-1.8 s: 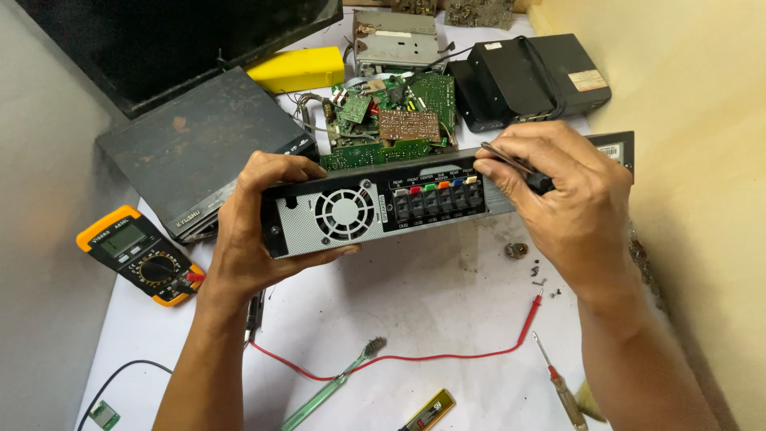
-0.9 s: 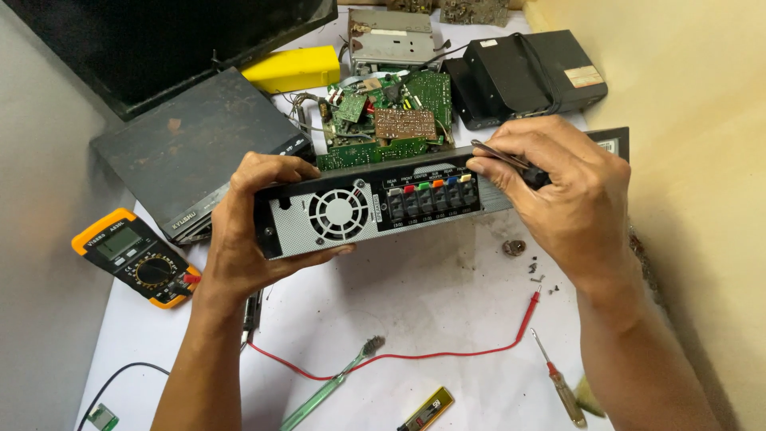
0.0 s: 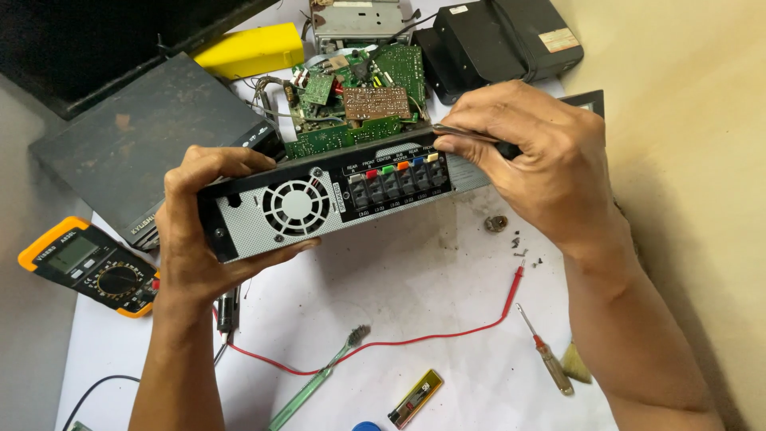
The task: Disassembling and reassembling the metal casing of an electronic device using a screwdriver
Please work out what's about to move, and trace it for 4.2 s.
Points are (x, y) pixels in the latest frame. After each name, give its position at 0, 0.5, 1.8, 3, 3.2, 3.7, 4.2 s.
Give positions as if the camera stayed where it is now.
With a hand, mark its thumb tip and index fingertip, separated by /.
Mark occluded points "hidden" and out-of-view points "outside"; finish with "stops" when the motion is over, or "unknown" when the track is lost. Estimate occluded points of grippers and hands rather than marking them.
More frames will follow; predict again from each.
LG home theater player: (405, 178) (399, 179) (376, 191) (405, 177) stops
black-handled screwdriver: (494, 144) (471, 152) (568, 244) (532, 245) (560, 239) (505, 150) (464, 141)
left hand: (313, 241)/(234, 171) (311, 244)/(227, 170) (285, 246)/(247, 167) (306, 247)/(224, 171) (309, 245)/(231, 170) (315, 238)/(239, 165) (316, 241)/(237, 161)
right hand: (430, 137)/(447, 122) (444, 125)/(438, 127) (546, 238)/(542, 231) (519, 245)/(518, 238) (536, 240)/(534, 229) (449, 146)/(462, 130) (438, 124)/(439, 120)

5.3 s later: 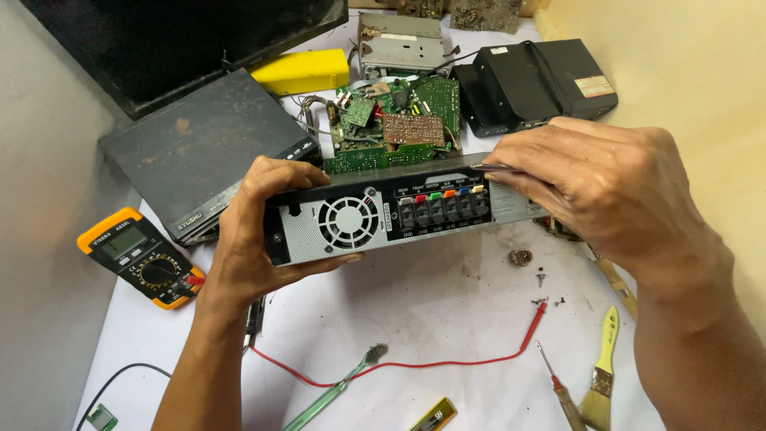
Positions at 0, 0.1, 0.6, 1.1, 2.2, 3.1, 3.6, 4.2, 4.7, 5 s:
black-handled screwdriver: (505, 169) (504, 168) (507, 162) (551, 133) (542, 164) (534, 162) (533, 179) (532, 160) (547, 157) (547, 164)
right hand: (486, 170)/(501, 161) (484, 168)/(504, 163) (483, 176)/(501, 156) (583, 168)/(549, 107) (520, 176)/(523, 148) (494, 164)/(561, 157) (514, 197)/(535, 159) (486, 181)/(585, 165) (488, 173)/(581, 153) (504, 179)/(601, 161)

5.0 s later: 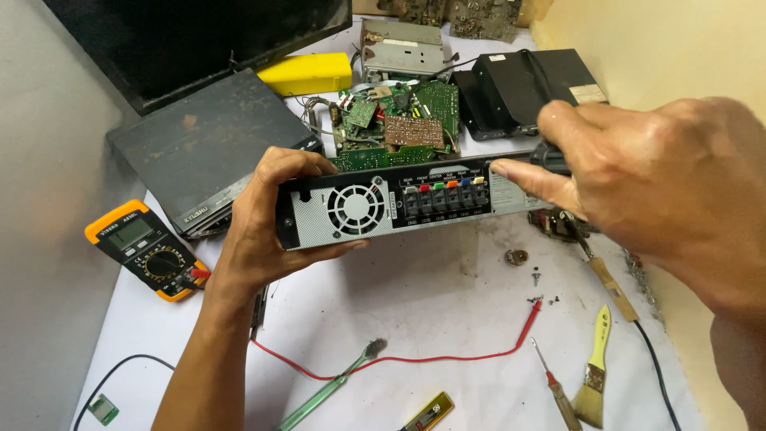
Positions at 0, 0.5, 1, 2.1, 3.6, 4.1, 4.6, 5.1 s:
black-handled screwdriver: (542, 157) (537, 149) (547, 149) (527, 163) (524, 163) (521, 160) stops
right hand: (502, 172)/(592, 154) (493, 155)/(585, 151) (491, 161)/(581, 154) (503, 170)/(545, 159) (526, 176)/(564, 182) (496, 171)/(554, 170) (561, 130)/(522, 137) (504, 177)/(540, 161)

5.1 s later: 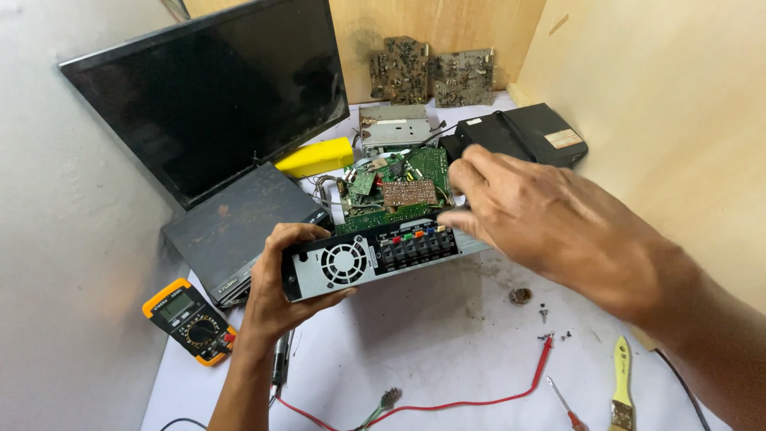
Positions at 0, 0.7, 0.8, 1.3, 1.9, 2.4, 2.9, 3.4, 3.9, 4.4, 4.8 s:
black-handled screwdriver: (461, 205) (467, 209) (457, 211) (462, 212) (454, 203) (464, 199) (457, 212) (632, 184) (602, 253) (587, 308) (561, 312)
right hand: (449, 222)/(473, 207) (447, 210)/(487, 217) (449, 223)/(471, 211) (464, 221)/(477, 227) (438, 209)/(471, 213) (438, 218)/(493, 204) (452, 228)/(482, 210) (599, 185)/(599, 167) (593, 251)/(593, 243) (580, 308)/(569, 308) (553, 310)/(550, 305)

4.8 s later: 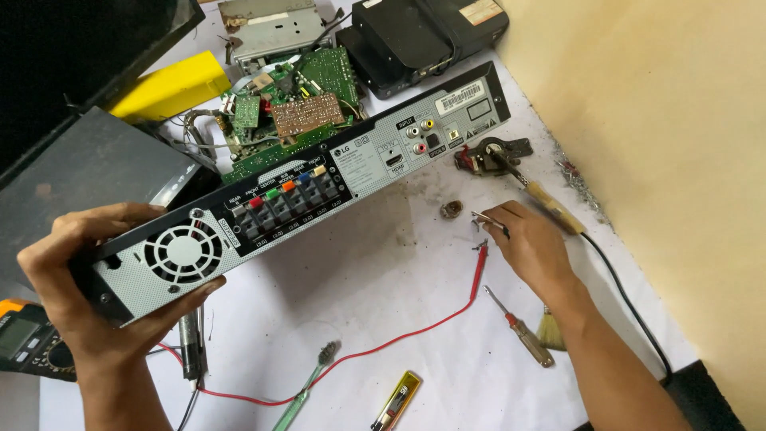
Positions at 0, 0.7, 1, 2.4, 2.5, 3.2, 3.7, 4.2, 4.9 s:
black-handled screwdriver: (496, 224) (496, 221) (502, 224) (521, 227) (525, 233) (538, 240) (509, 235) (517, 237) (516, 233)
right hand: (487, 225)/(484, 218) (483, 220)/(484, 214) (483, 226)/(488, 214) (493, 229)/(495, 225) (490, 232)/(494, 227) (501, 229)/(505, 225) (493, 234)/(494, 225) (503, 242)/(499, 237) (497, 233)/(499, 224)

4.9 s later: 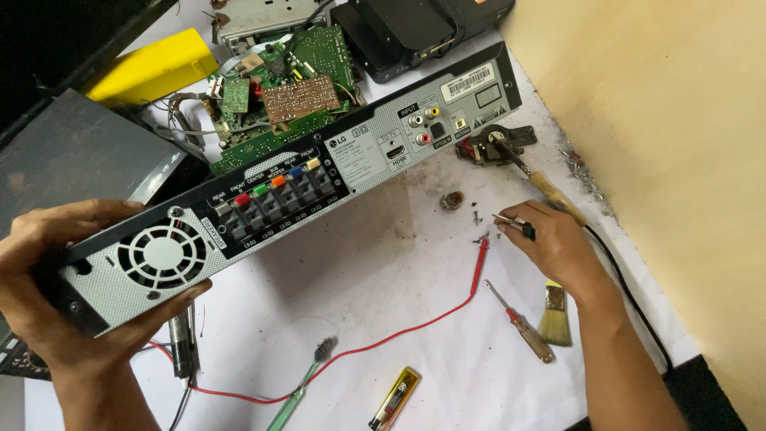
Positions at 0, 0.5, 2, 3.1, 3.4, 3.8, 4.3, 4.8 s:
black-handled screwdriver: (519, 226) (544, 221) (487, 198) (442, 154) (445, 154) (441, 122) (440, 127) (436, 154)
right hand: (500, 226)/(502, 216) (511, 216)/(511, 212) (476, 204)/(483, 198) (392, 143)/(392, 137) (394, 142)/(395, 135) (387, 146)/(388, 129) stops

